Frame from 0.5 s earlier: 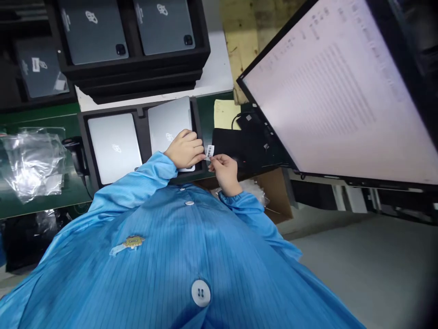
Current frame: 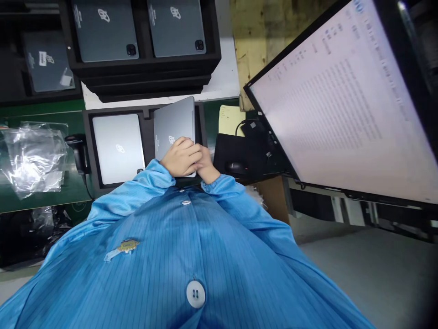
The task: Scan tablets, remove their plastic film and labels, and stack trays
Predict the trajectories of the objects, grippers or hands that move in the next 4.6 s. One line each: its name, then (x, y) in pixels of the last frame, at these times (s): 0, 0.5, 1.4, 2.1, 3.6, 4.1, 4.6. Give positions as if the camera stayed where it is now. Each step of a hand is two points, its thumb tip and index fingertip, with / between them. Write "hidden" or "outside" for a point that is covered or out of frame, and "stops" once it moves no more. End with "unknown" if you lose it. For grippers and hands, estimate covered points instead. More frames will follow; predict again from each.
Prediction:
black foam tray: (146, 144) (146, 144) (143, 144) (141, 128) (131, 18) stops
gray tablet: (175, 133) (174, 129) (175, 139) (178, 117) (165, 10) stops
black foam tray: (17, 66) (17, 66) (17, 66) (17, 66) (17, 66) outside outside
left hand: (203, 167)/(197, 161) (193, 171)/(196, 157) (183, 167)/(188, 150) (77, 159)/(75, 153) (56, 59)/(74, 71) unknown
right hand: (189, 152)/(191, 155) (185, 147)/(183, 149) (202, 157)/(203, 150) (215, 140)/(215, 125) (121, 146)/(123, 138) unknown

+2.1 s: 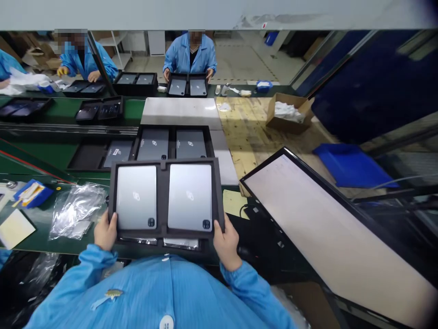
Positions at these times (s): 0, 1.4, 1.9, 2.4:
black foam tray: (163, 197) (173, 143) stops
gray tablet: (190, 196) (190, 142) stops
black foam tray: (104, 154) (104, 154) (95, 140) (85, 122)
left hand: (115, 211)/(115, 206) (130, 155)/(135, 158) unknown
right hand: (217, 220)/(218, 208) (147, 209)/(149, 203) (8, 211)/outside (98, 215)/(90, 196)

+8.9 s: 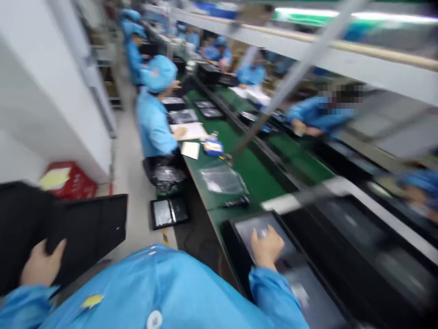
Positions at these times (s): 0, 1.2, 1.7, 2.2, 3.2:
black barcode scanner: (236, 202) (236, 202) (236, 202) (236, 202) (252, 192)

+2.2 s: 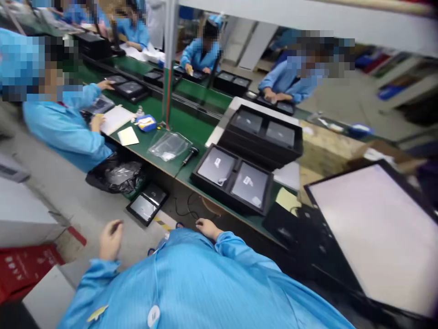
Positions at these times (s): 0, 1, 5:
black barcode scanner: (190, 155) (196, 146) hidden
black computer mouse: hidden (289, 201) (317, 223)
left hand: (120, 223)/(121, 222) (199, 149)/(196, 150) unknown
right hand: (196, 227)/(194, 227) (234, 193)/(230, 197) (285, 219)/(310, 231)

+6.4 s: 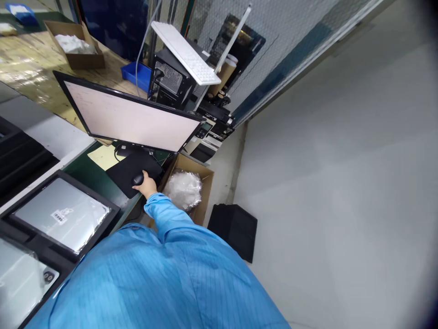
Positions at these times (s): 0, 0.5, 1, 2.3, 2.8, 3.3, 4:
black barcode scanner: hidden hidden (10, 271) hidden hidden outside outside
black computer mouse: (138, 179) (139, 179) (144, 184) (138, 179) (138, 178) (148, 182) (149, 184)
right hand: (133, 188)/(143, 171) (132, 188)/(143, 171) (137, 192)/(147, 177) (132, 188)/(143, 170) (132, 189)/(144, 169) (137, 194)/(155, 177) (36, 269)/(42, 266)

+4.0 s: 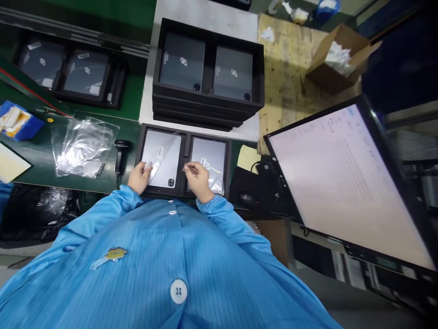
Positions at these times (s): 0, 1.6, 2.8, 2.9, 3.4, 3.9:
gray tablet: (162, 159) (162, 159) (162, 155) (160, 154) (161, 142) (163, 155)
clear plastic film: (160, 162) (81, 138) (87, 146) stops
white barcode label: (161, 152) (162, 150) (192, 161) (195, 162) hidden hidden
left hand: (151, 167)/(150, 170) (95, 158)/(95, 159) (174, 179)/(177, 176) (175, 179)/(174, 176) (164, 174)/(174, 171) (208, 185)/(204, 177)
right hand: (184, 166)/(183, 166) (160, 151)/(164, 156) (189, 155)/(191, 166) (191, 158)/(194, 169) (175, 158)/(174, 158) (232, 182)/(230, 187)

